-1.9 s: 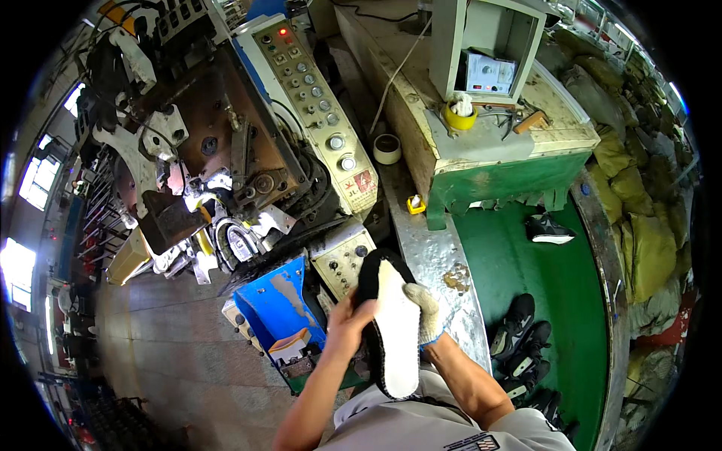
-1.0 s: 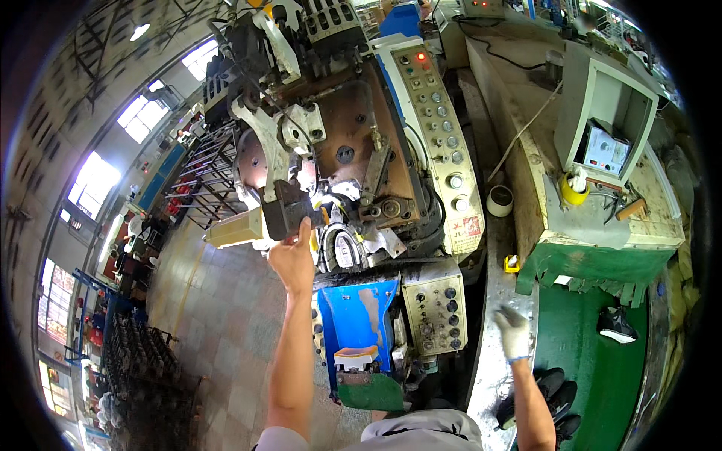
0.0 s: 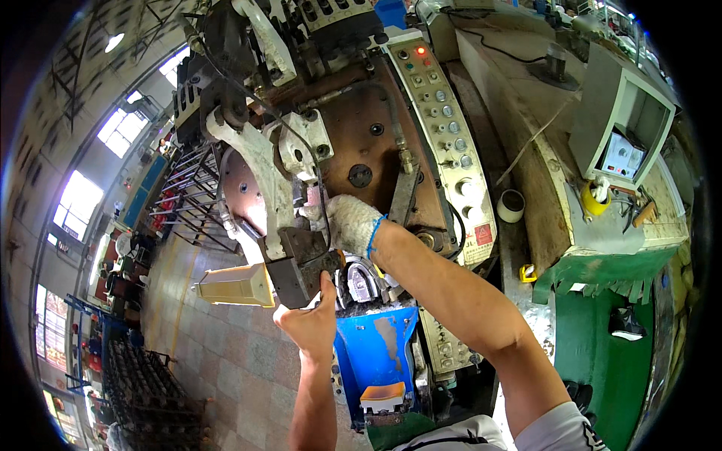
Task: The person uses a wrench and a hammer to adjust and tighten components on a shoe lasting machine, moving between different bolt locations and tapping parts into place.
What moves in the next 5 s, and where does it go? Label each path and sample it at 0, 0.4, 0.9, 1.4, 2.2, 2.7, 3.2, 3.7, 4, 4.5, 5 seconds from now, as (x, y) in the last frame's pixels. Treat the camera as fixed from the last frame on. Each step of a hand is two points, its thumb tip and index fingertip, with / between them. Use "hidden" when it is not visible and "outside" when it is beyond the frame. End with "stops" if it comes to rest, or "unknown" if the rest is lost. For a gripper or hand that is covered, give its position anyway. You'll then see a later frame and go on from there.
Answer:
slim steel wrench: (571, 198) (571, 198) (571, 198) (571, 198) (563, 213) (401, 227) (339, 216) (336, 212) (325, 207) (317, 210) (319, 212)
left hand: (324, 275)/(315, 274) (322, 277)/(314, 275) (320, 274)/(315, 278) (305, 270)/(300, 275) (311, 281)/(302, 283) (320, 280)/(310, 276) stops
right hand: (324, 225)/(322, 229) (321, 223)/(324, 220) (331, 220)/(331, 224) (527, 226)/(522, 231) (563, 226)/(570, 239) (431, 244)/(434, 235) (378, 220)/(372, 213) (376, 218)/(369, 211) (365, 202)/(360, 199) (366, 206)/(362, 202) (348, 209)/(354, 203)

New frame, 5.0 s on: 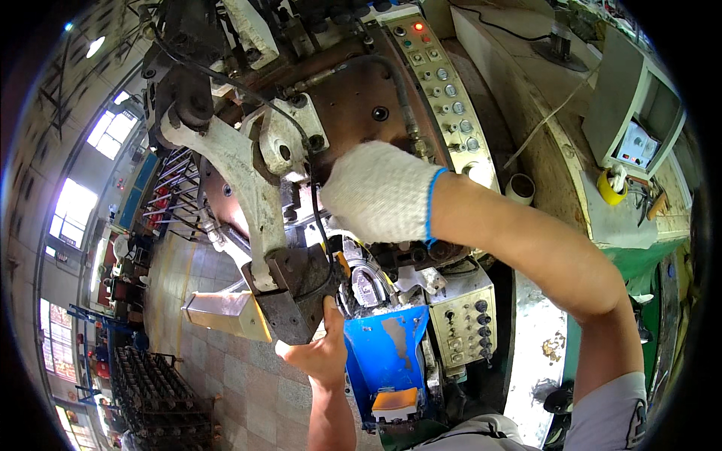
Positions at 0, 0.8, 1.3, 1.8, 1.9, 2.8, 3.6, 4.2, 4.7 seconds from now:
slim steel wrench: (316, 218) (333, 212) (326, 216) (323, 219) (323, 219) (333, 219) (328, 214) (304, 216) (308, 223)
left hand: (323, 303)/(315, 296) (325, 304)/(311, 298) (326, 303)/(311, 296) (331, 301)/(314, 294) (330, 302)/(313, 295) (358, 248)/(353, 225) (335, 195)/(383, 224) (331, 189)/(360, 229) (344, 183)/(365, 224)
right hand: (351, 215)/(357, 205) (381, 213)/(374, 199) (363, 220)/(354, 206) (367, 224)/(354, 210) (364, 225)/(350, 210) (373, 222)/(376, 213) (390, 132)/(386, 76) (396, 125)/(385, 66) (394, 122)/(387, 65)

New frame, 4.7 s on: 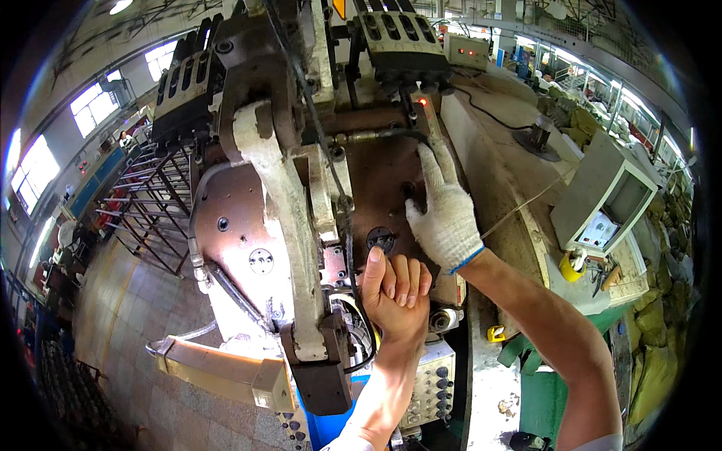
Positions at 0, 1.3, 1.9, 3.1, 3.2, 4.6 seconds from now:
claw hammer with wooden handle: (611, 277) (611, 277) (602, 270) (484, 345) stops
slim steel wrench: (352, 291) (352, 283) (345, 284) (372, 283) stops
left hand: (370, 252)/(385, 295) (343, 283)/(355, 256) (335, 299)/(340, 289) (373, 316)/(365, 287) (373, 316)/(365, 286) (372, 325)/(367, 286)
right hand: (417, 201)/(427, 148) (583, 301)/(579, 300) (593, 273)/(599, 271) (482, 350)/(468, 363) (479, 350)/(465, 363) (466, 345)/(453, 359)

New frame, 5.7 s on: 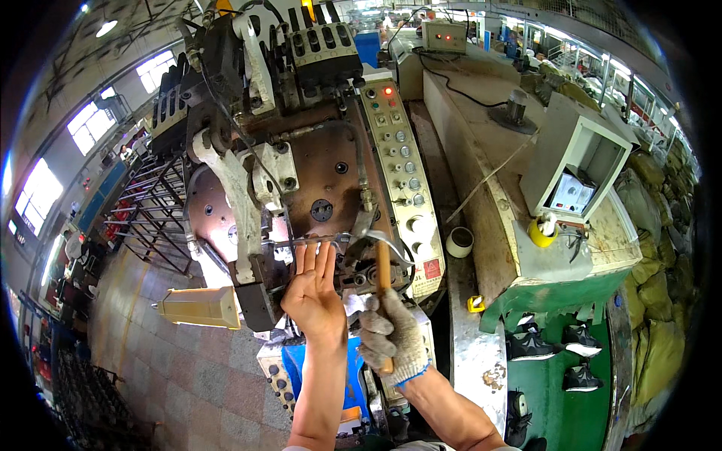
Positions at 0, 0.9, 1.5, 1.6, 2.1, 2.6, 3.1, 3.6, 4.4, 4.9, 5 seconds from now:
claw hammer with wooden handle: (384, 282) (386, 284) (385, 288) (393, 288) (460, 259) (436, 277) (433, 276) (410, 340) (366, 226) (369, 225) (362, 226)
left hand: (306, 274)/(306, 244) (302, 275)/(303, 245) (308, 275)/(306, 244) (307, 275)/(304, 244) (310, 274)/(305, 242) (309, 273)/(304, 243) (312, 270)/(305, 241) (312, 262)/(307, 241) (324, 266)/(312, 244) (320, 220)/(318, 203) (310, 233)/(312, 217)
right hand: (398, 291)/(384, 305) (396, 295)/(381, 306) (389, 298)/(376, 315) (392, 301)/(384, 317) (450, 272)/(436, 269) (436, 288)/(426, 295) (434, 303)/(441, 276) (421, 347)/(400, 347) (335, 236)/(338, 231) (339, 231)/(341, 230) (332, 234)/(334, 233)

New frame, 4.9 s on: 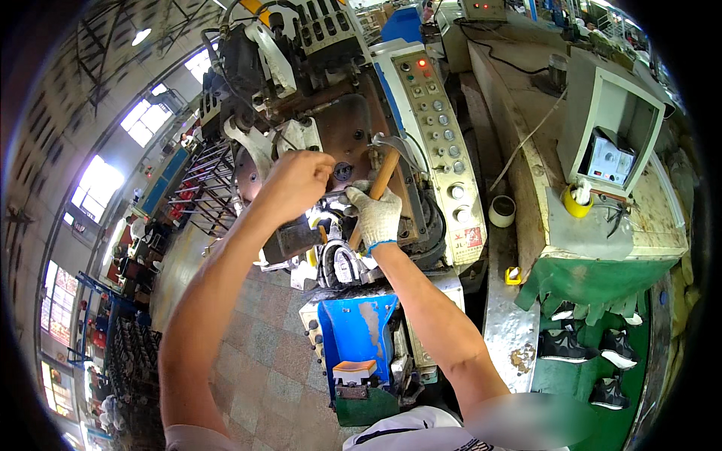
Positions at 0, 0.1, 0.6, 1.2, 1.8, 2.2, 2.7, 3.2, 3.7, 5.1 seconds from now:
claw hammer with wooden handle: (379, 184) (372, 185) (438, 230) (469, 365) (459, 372) (467, 370) (450, 341) (581, 298) (632, 249) hidden
slim steel wrench: (336, 194) (332, 195) (334, 197) (329, 204) (330, 201) (327, 204) (338, 197) (333, 190) (322, 192) (325, 200)
large steel combination wrench: hidden hidden hidden (606, 204) (606, 204) (606, 204) (606, 204) (606, 204) (606, 204) (619, 192)
left hand: (323, 178)/(325, 165) (323, 190)/(328, 179) (364, 198)/(336, 210) (345, 209)/(333, 211) (347, 203)/(332, 206) (354, 203)/(333, 211) (347, 203)/(332, 211) (332, 197)/(325, 203) (319, 199)/(312, 201) (334, 206)/(320, 205)
right hand: (351, 190)/(354, 189) (346, 192)/(348, 192) (413, 236)/(415, 237) (456, 365)/(456, 365) (446, 371)/(446, 371) (453, 366)/(453, 369) (439, 349)/(433, 354) (571, 311)/(577, 307) (627, 259)/(630, 264) (624, 189)/(622, 180)

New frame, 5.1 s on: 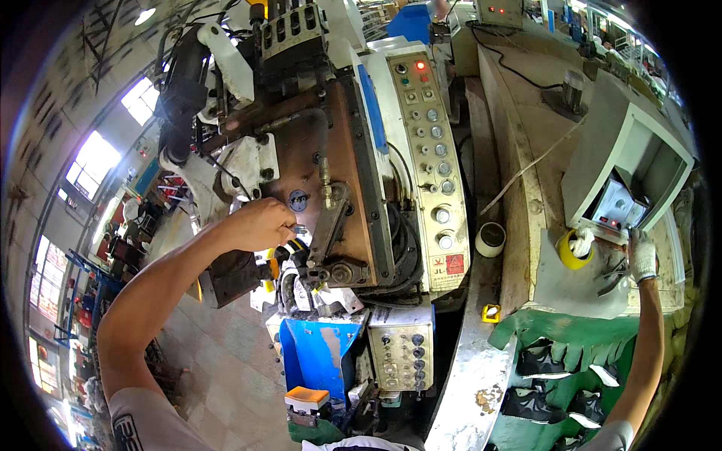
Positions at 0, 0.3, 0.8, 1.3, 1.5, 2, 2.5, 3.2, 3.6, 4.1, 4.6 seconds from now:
slim steel wrench: (284, 229) (295, 226) (303, 227) (309, 223) (307, 223) (307, 224) stops
large steel combination wrench: (627, 242) (646, 219) (385, 285) (385, 237) (369, 243) (374, 224) (387, 237) (373, 228) (373, 232) (372, 194) (391, 221)
left hand: (293, 237)/(279, 233) (300, 233)/(288, 229) (295, 231)/(294, 228) (295, 230)/(306, 224) stops
right hand: (633, 240)/(633, 230) (645, 217)/(648, 200) (361, 257)/(360, 251) (359, 245)/(363, 224) (347, 247)/(352, 227) (347, 235)/(355, 227) (362, 241)/(362, 227) (354, 236)/(368, 224) (348, 243)/(362, 230) (342, 216)/(356, 203) (361, 229)/(374, 219)

